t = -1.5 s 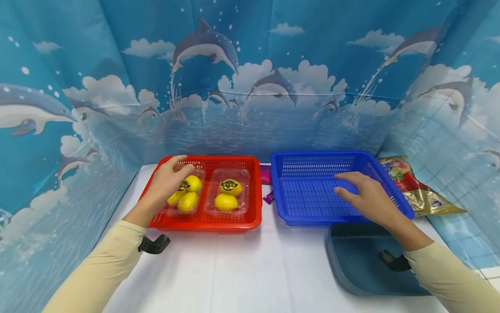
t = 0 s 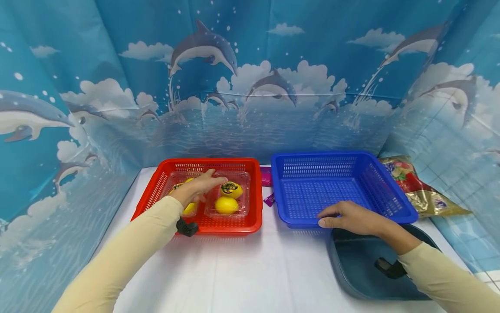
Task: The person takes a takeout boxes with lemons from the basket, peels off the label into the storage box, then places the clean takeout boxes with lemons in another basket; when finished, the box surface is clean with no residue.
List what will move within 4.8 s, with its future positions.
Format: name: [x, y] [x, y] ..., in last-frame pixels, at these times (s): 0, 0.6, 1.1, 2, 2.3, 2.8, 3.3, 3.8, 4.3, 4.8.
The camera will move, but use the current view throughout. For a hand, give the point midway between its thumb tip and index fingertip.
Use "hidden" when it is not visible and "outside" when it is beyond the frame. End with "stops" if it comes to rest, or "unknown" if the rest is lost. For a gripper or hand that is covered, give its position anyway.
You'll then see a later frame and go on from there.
clear plastic box with two lemons: [228, 194] [228, 194] [228, 194] [230, 195] [230, 194] [231, 194] [231, 192] [231, 188] [227, 184] [225, 178]
round black and yellow label sticker: [229, 188] [229, 188] [229, 188] [230, 188] [231, 187] [232, 188] [232, 185] [233, 181] [229, 177] [225, 169]
left hand: [228, 174] [227, 174] [230, 174] [232, 182] [229, 185] [229, 186] [231, 183] [229, 176] [226, 171] [221, 164]

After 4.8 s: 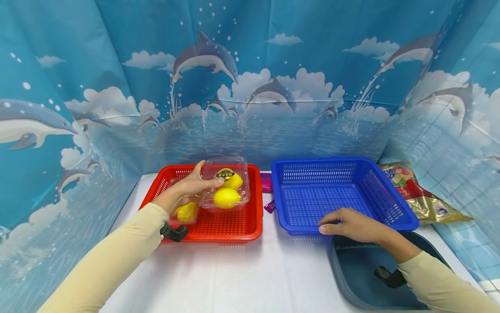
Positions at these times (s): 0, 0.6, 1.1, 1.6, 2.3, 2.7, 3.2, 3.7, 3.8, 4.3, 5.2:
clear plastic box with two lemons: [225, 183] [223, 179] [230, 184] [245, 199] [262, 231] [273, 258] [280, 277] [279, 288] [278, 285] [277, 281] [280, 278]
round black and yellow label sticker: [225, 174] [221, 169] [229, 174] [245, 189] [262, 221] [272, 247] [280, 266] [281, 282] [279, 279] [278, 274] [278, 269]
left hand: [221, 170] [216, 165] [223, 170] [238, 182] [253, 209] [262, 231] [269, 247] [271, 264] [269, 263] [268, 259] [269, 257]

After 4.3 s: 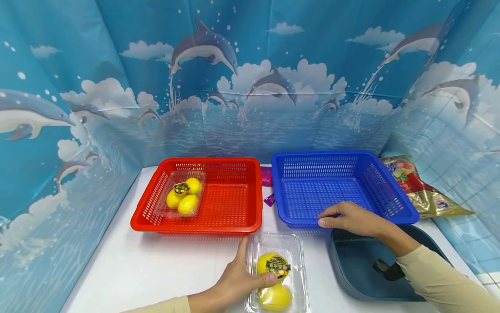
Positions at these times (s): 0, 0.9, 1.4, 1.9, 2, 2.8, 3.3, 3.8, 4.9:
left hand: [268, 252] [268, 251] [266, 251] [260, 257] [261, 260] [265, 266] unknown

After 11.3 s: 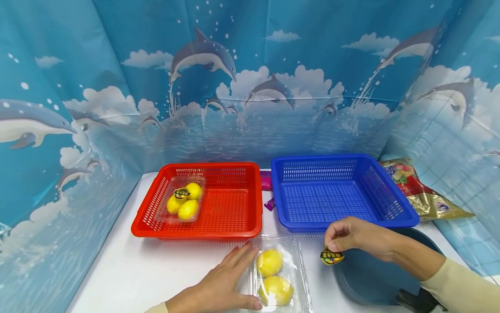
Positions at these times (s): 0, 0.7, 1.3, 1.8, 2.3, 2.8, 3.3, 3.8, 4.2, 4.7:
round black and yellow label sticker: [332, 256] [353, 264] [359, 273] [355, 275] [352, 275] stops
right hand: [335, 248] [356, 254] [362, 264] [357, 268] [354, 268] [353, 269] [351, 270] [351, 271] [352, 267] [351, 259]

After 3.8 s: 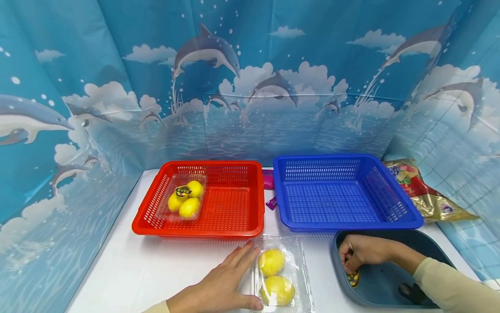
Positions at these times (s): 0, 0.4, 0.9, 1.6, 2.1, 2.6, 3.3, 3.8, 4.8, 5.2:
right hand: [354, 272] [355, 268] [354, 260] [347, 245] [326, 251] [316, 263] [310, 263] [305, 264] stops

